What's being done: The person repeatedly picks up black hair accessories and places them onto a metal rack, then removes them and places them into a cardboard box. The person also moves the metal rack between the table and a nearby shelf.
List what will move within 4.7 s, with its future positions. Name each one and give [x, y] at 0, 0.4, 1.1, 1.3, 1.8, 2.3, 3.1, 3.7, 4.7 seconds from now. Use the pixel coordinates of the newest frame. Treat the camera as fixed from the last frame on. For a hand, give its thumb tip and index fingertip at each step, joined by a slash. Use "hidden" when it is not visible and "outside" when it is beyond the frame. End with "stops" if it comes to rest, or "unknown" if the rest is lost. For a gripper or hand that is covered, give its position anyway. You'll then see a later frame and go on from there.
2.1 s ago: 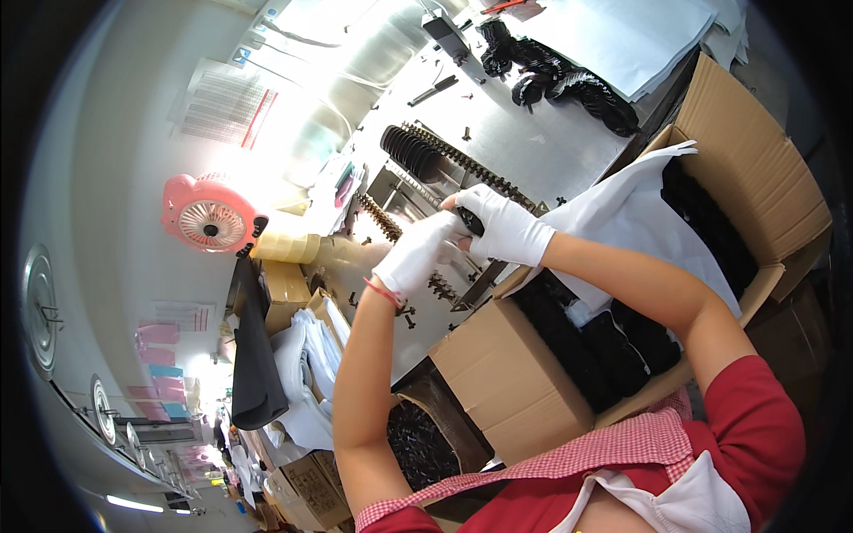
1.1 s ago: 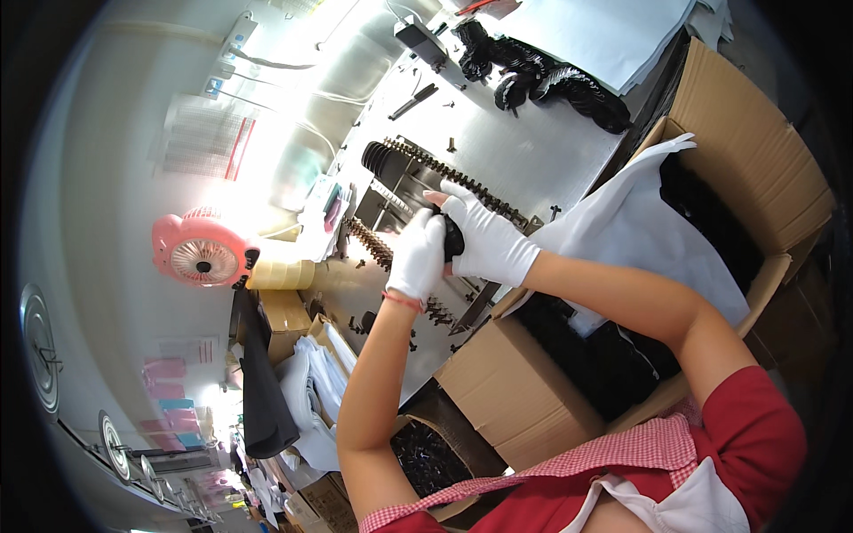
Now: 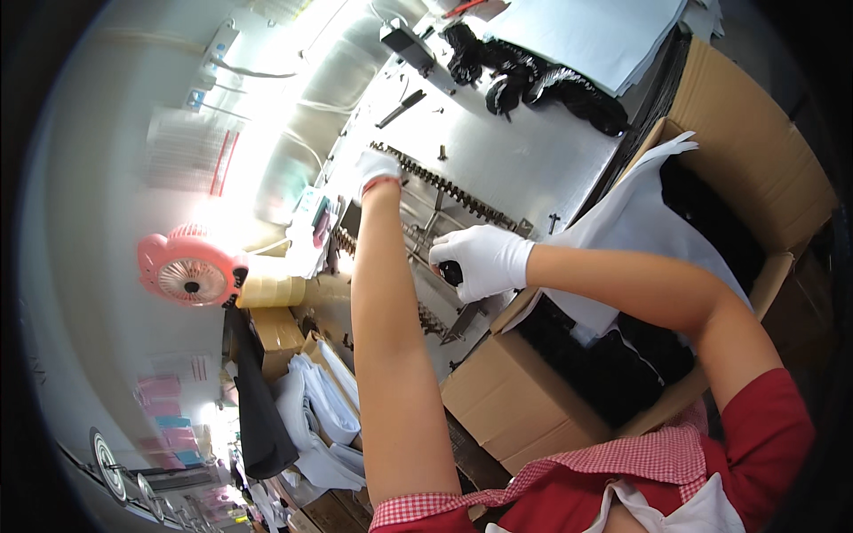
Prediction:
white foam sheet: [640, 227] [640, 227] [640, 227] [637, 239] [633, 259] [644, 258] [645, 251] [637, 242] [643, 236]
stack of dark lenses: [450, 272] [427, 244] [617, 296] [618, 272] [629, 281] [641, 291] [616, 299] [632, 303] hidden
left hand: [381, 160]/[371, 156] [416, 224]/[415, 217] [645, 308]/[632, 294] [641, 291]/[620, 279] [660, 287]/[639, 267] [644, 300]/[627, 285] [609, 285]/[609, 281] [618, 306]/[609, 304] [624, 312]/[622, 308]
right hand: [465, 290]/[442, 270] [446, 285]/[433, 229] [651, 294]/[625, 283] [647, 289]/[632, 279] [666, 275]/[656, 274] [648, 257]/[630, 254] [622, 292]/[633, 282] [631, 309]/[633, 284] [639, 297]/[636, 285]

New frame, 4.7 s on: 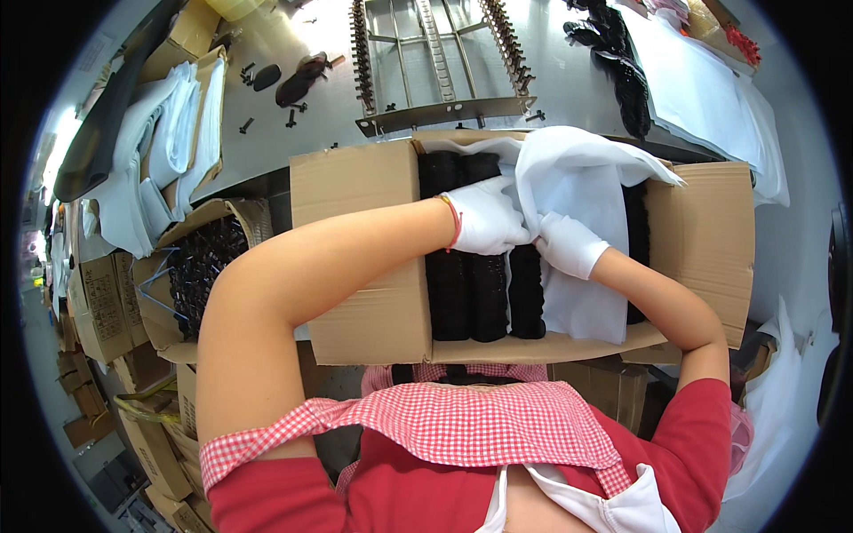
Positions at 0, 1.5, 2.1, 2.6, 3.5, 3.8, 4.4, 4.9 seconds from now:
metal slotted rack: [437, 60] [323, 29] [141, 278] [174, 305] [350, 263] [473, 287] [511, 492] outside
thin metal rod: hidden outside [356, 123] [358, 194] hidden hidden hidden hidden
left hand: [514, 239]/[515, 236] [324, 101]/[199, 39] [152, 292]/[112, 258] [182, 315]/[149, 278] [281, 299]/[257, 192] [403, 297]/[467, 213] [510, 420]/[576, 463] [509, 307]/[567, 298]
right hand: [532, 242]/[534, 233] outside [474, 20]/[450, 35] [273, 102]/[279, 109] [773, 224]/[760, 225] [748, 278]/[760, 257] [488, 501]/[513, 496] outside

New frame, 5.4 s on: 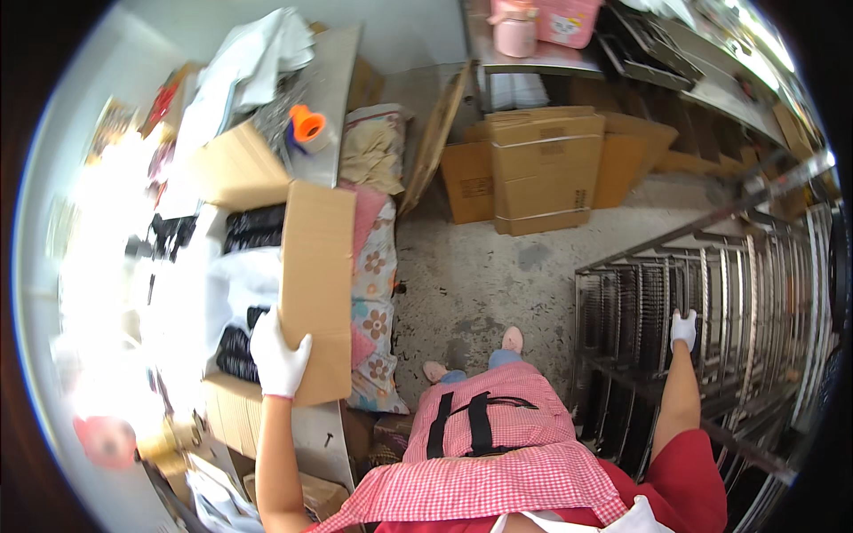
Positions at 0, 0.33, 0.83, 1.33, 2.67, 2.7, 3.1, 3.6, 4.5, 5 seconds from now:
metal slotted rack: [660, 320] [610, 313] [196, 303] [121, 343] [165, 352] stops
stack of dark lenses: hidden hidden hidden hidden [167, 299] [167, 299] [174, 301] [184, 352] [192, 337] [186, 341]
left hand: [305, 337]/[275, 307] [305, 336]/[270, 309] [159, 268]/[145, 234] [80, 373]/[86, 369] [151, 412]/[135, 390] [157, 398]/[143, 379] [201, 350]/[184, 338] [169, 352]/[174, 343] [192, 333]/[193, 330] [183, 331]/[184, 332]
right hand: [676, 311]/[688, 311] [626, 311]/[626, 321] [242, 322]/[207, 336] [71, 297]/[81, 313] [175, 296]/[171, 277] [176, 296]/[170, 280] [182, 304]/[166, 305] [181, 351]/[172, 349] [162, 301]/[151, 309] [159, 294]/[151, 279]

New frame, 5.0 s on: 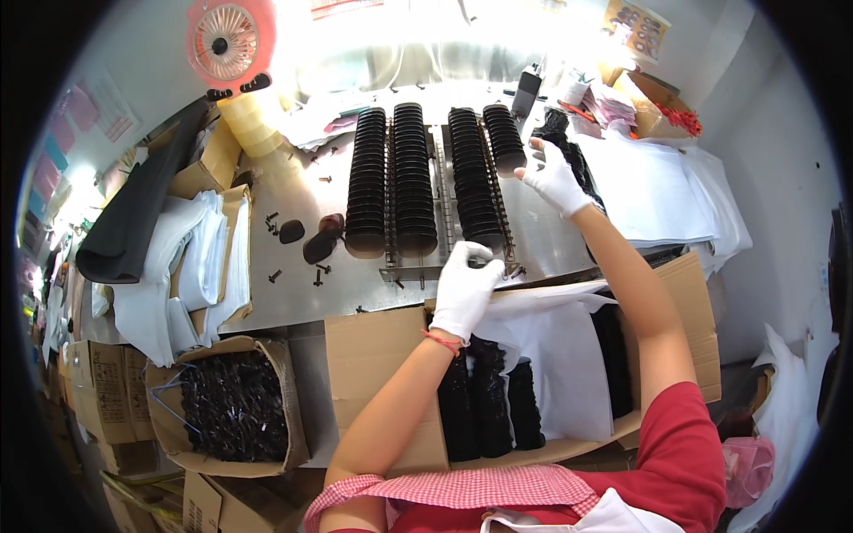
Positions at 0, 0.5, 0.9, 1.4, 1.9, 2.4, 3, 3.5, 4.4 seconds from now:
white foam sheet: [553, 346] [553, 346] [553, 346] [553, 346] [553, 346] [553, 346] [553, 346] [584, 370] [526, 344]
stack of dark lenses: [477, 264] [486, 274] [488, 279] [486, 276] [463, 258] [479, 276] [459, 275] [617, 293] [539, 333]
left hand: [496, 264]/[487, 254] [491, 280]/[486, 263] [479, 239]/[476, 230] [491, 282]/[488, 268] [485, 253]/[473, 236] [482, 282]/[484, 263] [477, 266]/[465, 244] [585, 324]/[600, 284] [493, 365]/[513, 346]
right hand: [512, 173]/[523, 148] [499, 167]/[485, 149] [481, 280]/[464, 249] [488, 148]/[479, 125] [500, 151]/[487, 128] [491, 124]/[500, 111] [509, 147]/[501, 127] [626, 298]/[614, 279] [535, 343]/[539, 332]

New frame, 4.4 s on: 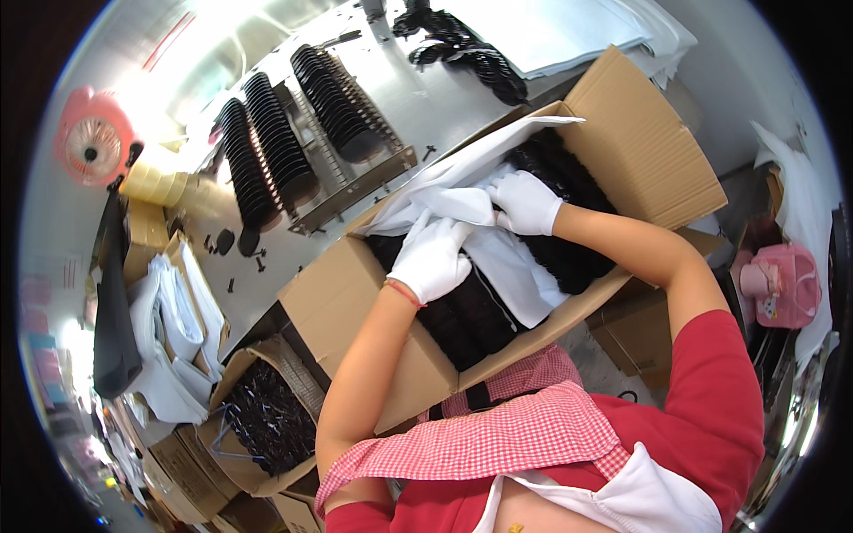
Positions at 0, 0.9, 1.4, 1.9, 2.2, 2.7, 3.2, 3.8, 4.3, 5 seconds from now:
white foam sheet: [473, 220] [422, 239] stops
stack of dark lenses: [296, 184] [294, 171] [282, 195] [300, 256] [299, 246] [296, 229] [295, 212] hidden hidden [348, 195]
left hand: [455, 256]/[468, 227] [322, 207]/[314, 201] [329, 207]/[317, 202] [300, 215]/[300, 207] [357, 202]/[351, 190] [358, 202]/[353, 186] [278, 180]/[293, 161] [363, 196]/[364, 182] [318, 171]/[314, 155] [365, 195]/[368, 184]
right hand: [497, 215]/[496, 201] [305, 187]/[300, 147] [309, 182]/[278, 169] [303, 213]/[287, 194] [295, 143]/[292, 111] [293, 150]/[264, 132] [288, 177]/[268, 170] [281, 120]/[261, 101] [274, 97]/[254, 89] [260, 102]/[247, 91]

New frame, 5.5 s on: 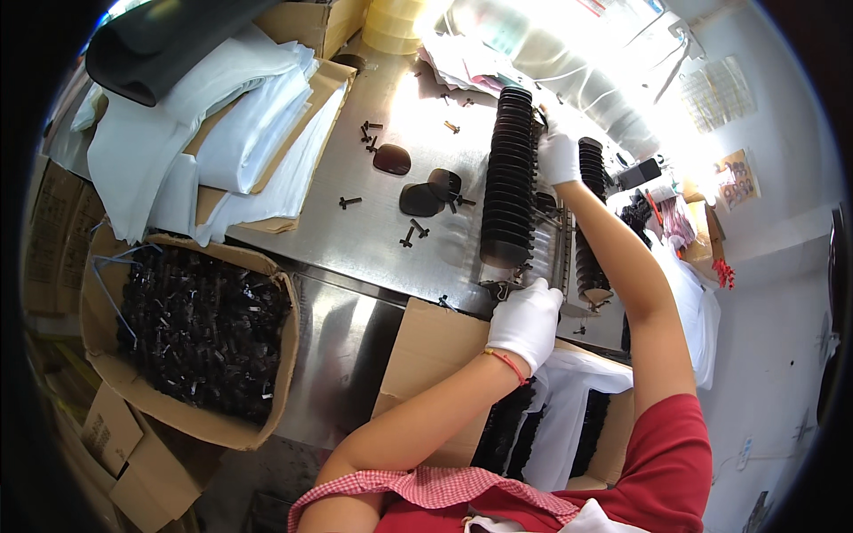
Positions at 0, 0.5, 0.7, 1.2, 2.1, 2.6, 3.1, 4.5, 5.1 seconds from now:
white foam sheet: [562, 400] [562, 400] [562, 400] [582, 401] [560, 378] [590, 377] stops
stack of dark lenses: [566, 315] [582, 313] [594, 366] [572, 375] [558, 379] hidden hidden hidden hidden
stack of dark lenses: [505, 245] [505, 245] [505, 245] [505, 245] [505, 245] [505, 245] [496, 216] [543, 280] [555, 272]
left hand: [540, 309]/[546, 307] [575, 275]/[583, 260] [589, 341]/[604, 339] [584, 396]/[589, 375] [544, 387]/[554, 382] [500, 285]/[525, 254] [491, 253]/[475, 208] [495, 184]/[497, 162] [487, 163]/[488, 126]
right hand: [545, 128]/[544, 105] [588, 303]/[598, 274] [581, 384]/[603, 347] [570, 387]/[575, 366] [561, 389]/[562, 367] [577, 435]/[580, 427] [494, 282]/[501, 288] [520, 291]/[528, 264] [525, 275]/[540, 251]

